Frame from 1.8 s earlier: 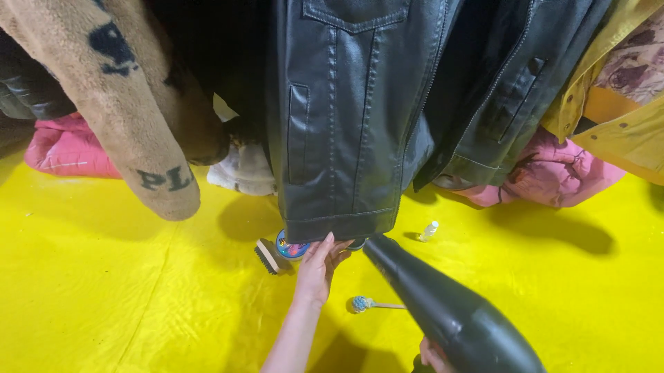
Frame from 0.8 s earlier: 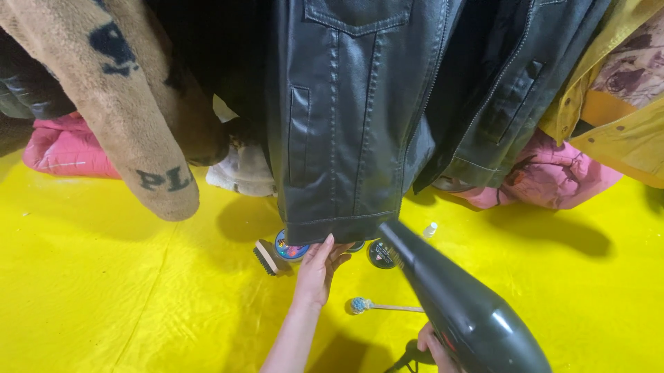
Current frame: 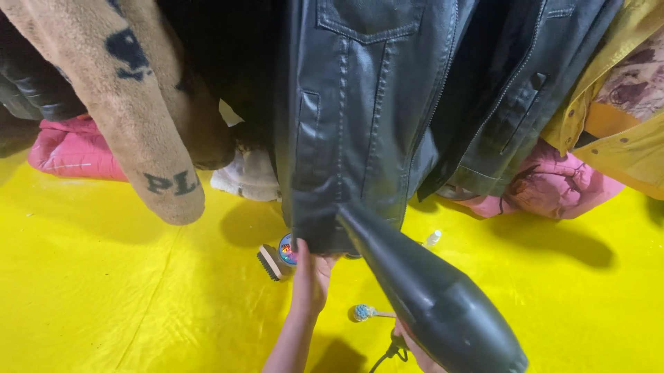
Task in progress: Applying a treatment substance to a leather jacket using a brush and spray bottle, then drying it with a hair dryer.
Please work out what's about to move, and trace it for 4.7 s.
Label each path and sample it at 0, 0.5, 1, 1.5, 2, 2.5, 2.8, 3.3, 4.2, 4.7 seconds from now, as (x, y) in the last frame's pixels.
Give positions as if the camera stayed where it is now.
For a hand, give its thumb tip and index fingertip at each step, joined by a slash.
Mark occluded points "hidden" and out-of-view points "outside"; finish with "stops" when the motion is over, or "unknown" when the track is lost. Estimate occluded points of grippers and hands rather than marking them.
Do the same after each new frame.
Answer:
black hair dryer: (465, 297) (462, 282) (475, 265) (479, 259) (480, 256) (486, 248) (497, 227) (483, 264) (514, 287) (528, 304)
left hand: (302, 238)/(317, 216) (313, 210)/(307, 189) (326, 191)/(307, 183) (325, 194)/(300, 186) (326, 201)/(303, 192) (325, 206)/(305, 196) (325, 209)/(307, 199) (326, 212)/(314, 202) (333, 224)/(324, 210) (328, 225)/(311, 214)

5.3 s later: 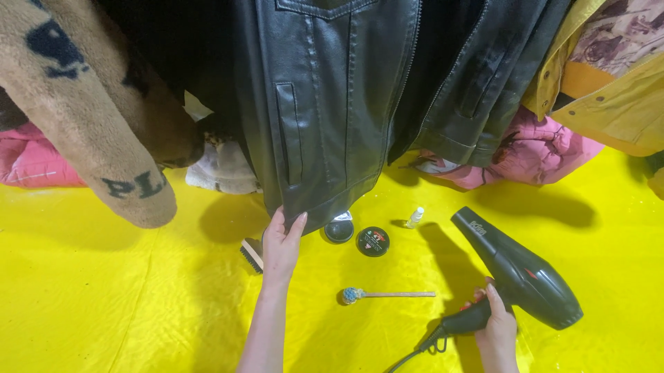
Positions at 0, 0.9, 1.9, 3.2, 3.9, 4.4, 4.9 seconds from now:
black hair dryer: (519, 276) (507, 269) stops
wooden stick applicator with blue-white head: (389, 294) (389, 294) (367, 220) (353, 248) (372, 254) (346, 233) (344, 237)
left hand: (306, 213)/(293, 202) (303, 213)/(295, 201) (297, 218)/(282, 210) (296, 216)/(286, 208) (298, 220)/(291, 210) (304, 233)/(303, 218) (305, 238)/(309, 223)
right hand: (489, 283)/(487, 280) (505, 305)/(511, 293) (385, 238)/(384, 228) (387, 263)/(381, 255) (398, 269)/(394, 257) (374, 246)/(369, 234) (361, 258)/(355, 243)

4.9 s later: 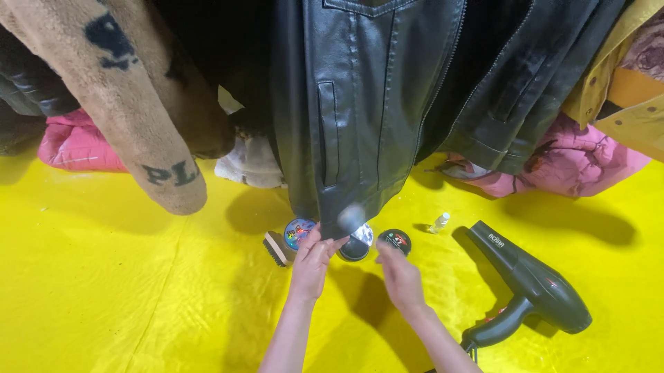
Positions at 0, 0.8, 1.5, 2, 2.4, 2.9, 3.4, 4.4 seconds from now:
wooden stick applicator with blue-white head: (375, 238) (379, 241) (413, 226) (405, 230) (361, 238) (373, 219) (408, 202) (430, 205)
black leather jacket: (400, 106) (400, 105) (397, 107) (398, 105) (400, 103) (402, 102) (386, 96) (385, 100)
left hand: (328, 236)/(333, 221) (322, 237)/(320, 220) (319, 234)/(323, 219) (319, 236)/(322, 218) (326, 231)/(327, 217) (324, 230)/(324, 215) (295, 222)/(309, 202) (341, 222)/(346, 208)
right hand: (382, 261)/(377, 245) (386, 262)/(381, 245) (400, 253)/(397, 240) (394, 258)/(393, 240) (383, 254)/(375, 238) (397, 237)/(391, 223) (420, 231)/(417, 216) (446, 227)/(441, 217)

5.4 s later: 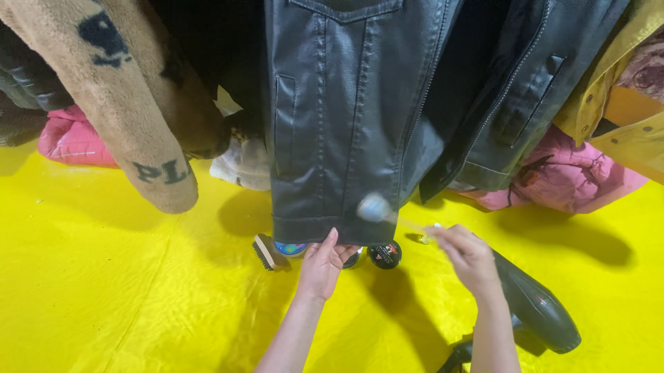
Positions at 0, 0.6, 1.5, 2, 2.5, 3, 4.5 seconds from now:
wooden stick applicator with blue-white head: (409, 224) (399, 212) (375, 228) (377, 221) (368, 169) (345, 184) (397, 238)
black leather jacket: (379, 107) (381, 109) (386, 110) (393, 111) (395, 109) (396, 109) (392, 103)
left hand: (331, 229)/(339, 218) (337, 233)/(342, 216) (343, 232)/(349, 218) (353, 239)/(355, 227) (349, 237)/(354, 226) (352, 239)/(357, 232) (341, 241)/(350, 222)
right hand: (438, 240)/(430, 230) (433, 236)/(426, 222) (420, 238)/(411, 226) (411, 241)/(407, 230) (398, 199)/(393, 189) (382, 208)/(376, 195) (395, 272)/(393, 269)

